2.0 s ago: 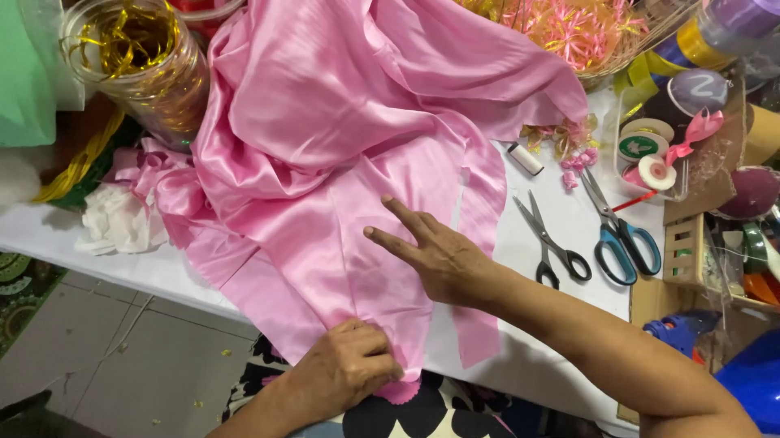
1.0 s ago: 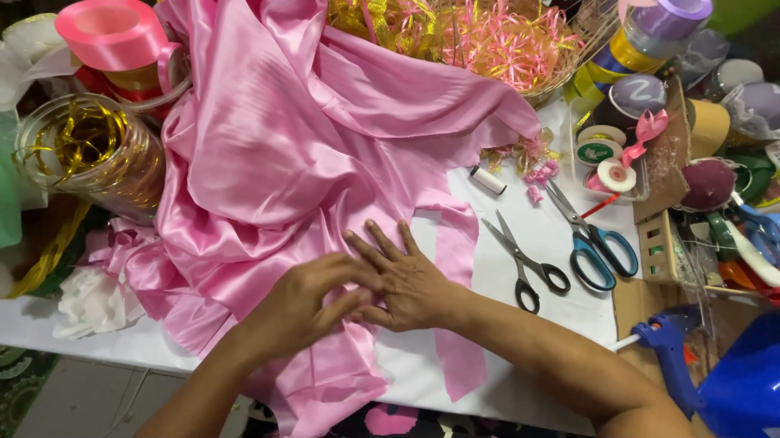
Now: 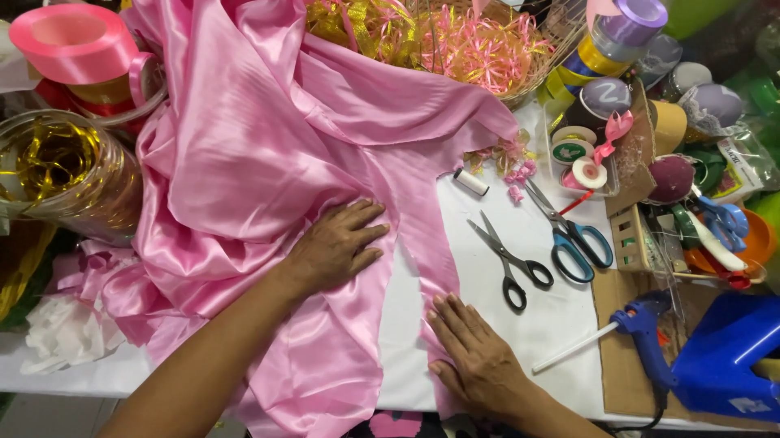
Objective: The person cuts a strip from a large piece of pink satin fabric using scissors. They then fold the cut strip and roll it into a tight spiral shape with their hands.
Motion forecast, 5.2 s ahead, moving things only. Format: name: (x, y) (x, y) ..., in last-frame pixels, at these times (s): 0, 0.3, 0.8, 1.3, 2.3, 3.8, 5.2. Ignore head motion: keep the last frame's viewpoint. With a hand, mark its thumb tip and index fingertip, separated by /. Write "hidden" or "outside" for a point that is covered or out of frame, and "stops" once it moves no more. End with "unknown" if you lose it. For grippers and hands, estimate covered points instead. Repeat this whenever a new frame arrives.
large pink satin fabric: (274, 201) (274, 194) (271, 178) stops
black-handled scissors: (507, 257) (507, 257) (507, 257) (507, 257) (507, 257) (520, 254) (480, 229)
pink satin strip: (439, 280) (432, 270) (417, 280) (417, 280) (417, 280) (417, 280) (419, 302)
white thread spool: (470, 183) (470, 183) (470, 183) (465, 179) (505, 196) stops
left hand: (382, 255)/(388, 230) (375, 236)/(384, 216) (365, 216)/(373, 202) (361, 216)/(369, 208) (359, 212)/(364, 207) (369, 230)/(372, 210) (439, 278)/(434, 248)
right hand: (432, 360)/(430, 315) (414, 347)/(419, 294) (432, 287)/(431, 248) (450, 201)/(456, 177) (522, 242)/(526, 221) (535, 288)/(534, 263) (501, 253)/(481, 239)

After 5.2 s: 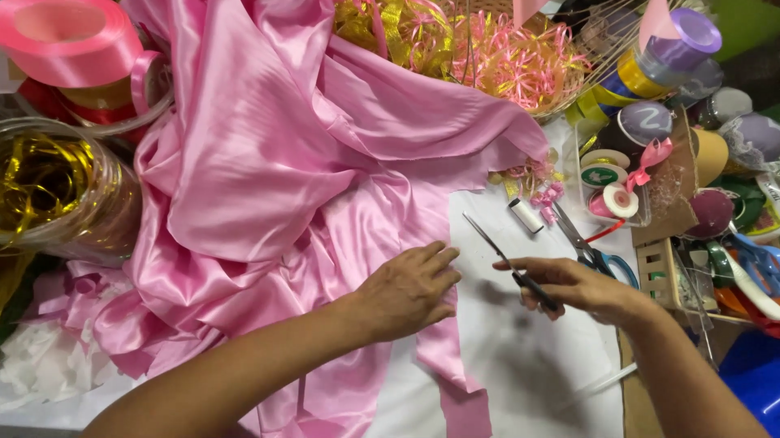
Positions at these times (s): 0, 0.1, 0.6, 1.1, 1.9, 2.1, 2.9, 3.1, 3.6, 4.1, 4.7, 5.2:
black-handled scissors: (512, 266) (517, 252) (550, 276) (557, 283) (514, 214) (505, 201) (481, 189) (482, 189) (464, 187) (467, 193) (464, 195) (458, 192)
pink satin strip: (439, 338) (438, 340) (440, 327) (441, 362) (434, 325) stops
left hand: (459, 311)/(454, 277) (454, 322)/(466, 273) (456, 430)/(443, 430) (434, 332)/(443, 326) (443, 275)/(455, 253) (448, 277)/(457, 255) (448, 280)/(455, 259) (447, 281)/(454, 260) (447, 280)/(456, 260) (447, 282)/(457, 261) (448, 285)/(458, 264) (447, 290)/(456, 266)
right hand: (528, 289)/(503, 268) (536, 277)/(502, 253) (539, 287)/(509, 265) (549, 285)/(536, 275) (535, 253)/(542, 261) (537, 241)/(538, 249) (530, 236)/(525, 235) (526, 236)/(534, 238) (512, 233)/(514, 241) (515, 234)/(517, 242) (523, 235)/(523, 240) (514, 235)/(508, 242)

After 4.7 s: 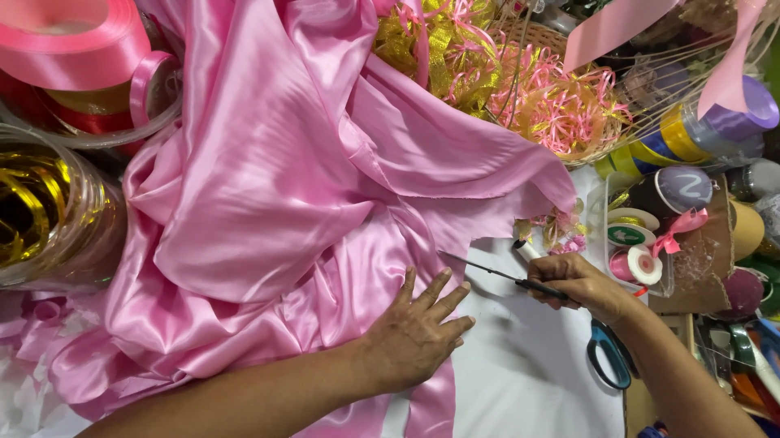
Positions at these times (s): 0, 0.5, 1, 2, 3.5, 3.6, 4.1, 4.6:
black-handled scissors: (516, 280) (508, 277) (505, 276) (505, 276) (499, 275) (498, 273) (503, 272) (585, 297)
pink satin strip: (436, 382) (436, 380) (436, 380) (435, 381) (434, 380) (435, 380) (435, 382) (438, 358)
left hand: (458, 340)/(471, 317) (456, 345)/(469, 319) (456, 346)/(469, 319) (458, 347)/(468, 321) (457, 348)/(470, 324) (458, 348)/(470, 323) (455, 348)/(470, 325) (441, 436)/(441, 431)
right hand: (542, 292)/(540, 296) (532, 290)/(524, 295) (528, 291)/(521, 295) (530, 290)/(523, 296) (514, 289)/(516, 294) (518, 289)/(513, 292) (519, 284)/(519, 291) (601, 316)/(589, 319)

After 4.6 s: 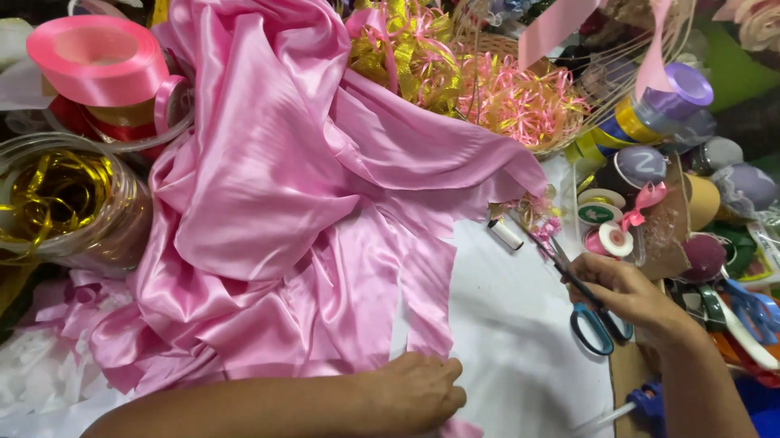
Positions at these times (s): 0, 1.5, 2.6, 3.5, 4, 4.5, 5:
black-handled scissors: (561, 268) (504, 281) (435, 311) (432, 304) stops
pink satin strip: (429, 328) (489, 303) stops
left hand: (439, 405)/(440, 402) (413, 273)/(416, 224) (419, 267)/(403, 261) (423, 266)/(406, 267) (405, 257)/(399, 269) (411, 259)/(402, 264) (416, 269)/(400, 270)
right hand: (574, 283)/(567, 289) (508, 325)/(524, 297) (440, 328)/(432, 352) (434, 319)/(426, 346) (437, 320)/(428, 347) (432, 315)/(428, 339) (432, 319)/(432, 339)

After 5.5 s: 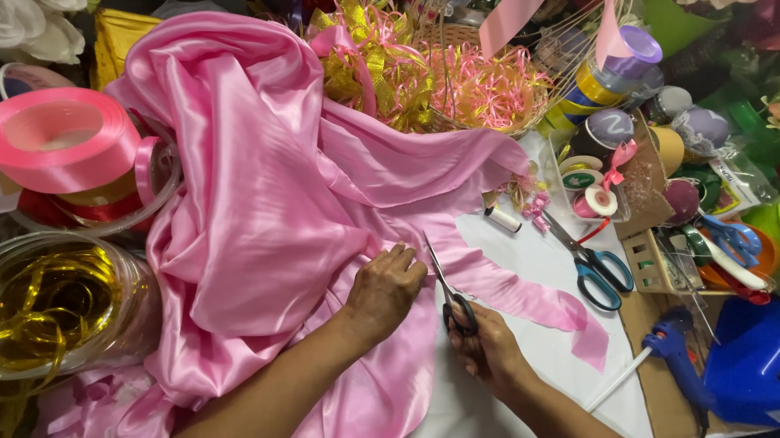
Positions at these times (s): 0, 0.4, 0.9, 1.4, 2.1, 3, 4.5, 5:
large pink satin fabric: (290, 255) (289, 255) (290, 254) (291, 254) (295, 254) (309, 265) (310, 263) (310, 258)
black-handled scissors: (447, 292) (447, 286) (445, 284) (456, 298) (517, 299) (494, 282) (464, 238) (460, 244)
pink satin strip: (518, 294) (518, 294) (518, 294) (518, 294) (518, 294) (441, 359) (443, 346) (437, 341)
left hand: (419, 269)/(413, 277) (411, 269)/(411, 281) (433, 275)/(415, 279) (405, 264)/(408, 277) (401, 259)/(406, 246) (424, 264)/(420, 263) (419, 221)/(426, 226) (419, 227)/(423, 228)
right hand: (454, 305)/(454, 326) (457, 294)/(450, 323) (452, 290)/(446, 321) (462, 311)/(457, 334) (521, 338)/(524, 318) (503, 332)/(464, 320) (480, 259)/(445, 271) (465, 261)/(455, 280)

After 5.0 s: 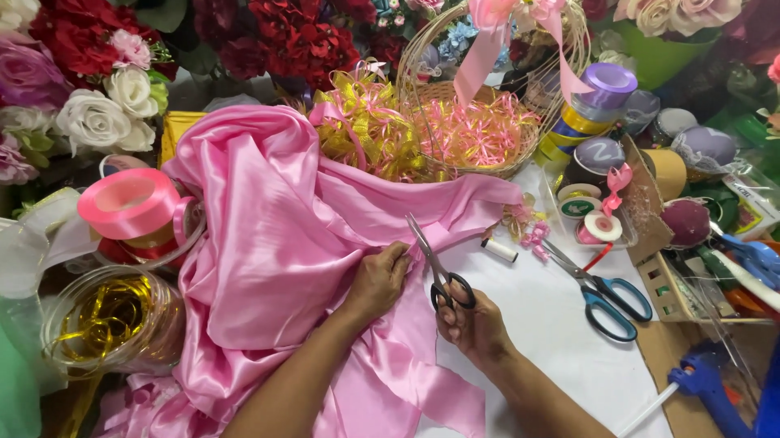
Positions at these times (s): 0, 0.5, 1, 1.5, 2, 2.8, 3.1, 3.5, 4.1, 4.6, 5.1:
large pink satin fabric: (292, 280) (290, 276) (280, 270) (278, 268) (278, 279) stops
black-handled scissors: (438, 269) (448, 252) (551, 292) (572, 321) stops
pink satin strip: (402, 353) (412, 355) (396, 347) (389, 330) (390, 334) (384, 332) (396, 334) (416, 313) (479, 341) (471, 292) (436, 366)
left hand: (408, 257)/(413, 258) (415, 273)/(424, 265) (384, 249)/(390, 217) (357, 243)/(370, 207) (376, 231)/(385, 231) (379, 234)/(387, 236) (382, 233)/(394, 234) (394, 223)/(408, 215) (437, 270)/(447, 272) (398, 236)/(397, 231) (321, 353)/(327, 342)
right hand: (451, 286)/(443, 305) (457, 276)/(443, 288) (561, 320)/(565, 315) (578, 348)/(597, 348) (447, 261)/(450, 234) (391, 236)/(386, 235) (426, 242)/(418, 240) (423, 245)/(408, 274) (477, 286)/(472, 287) (482, 306)/(470, 300) (507, 311)/(503, 300)

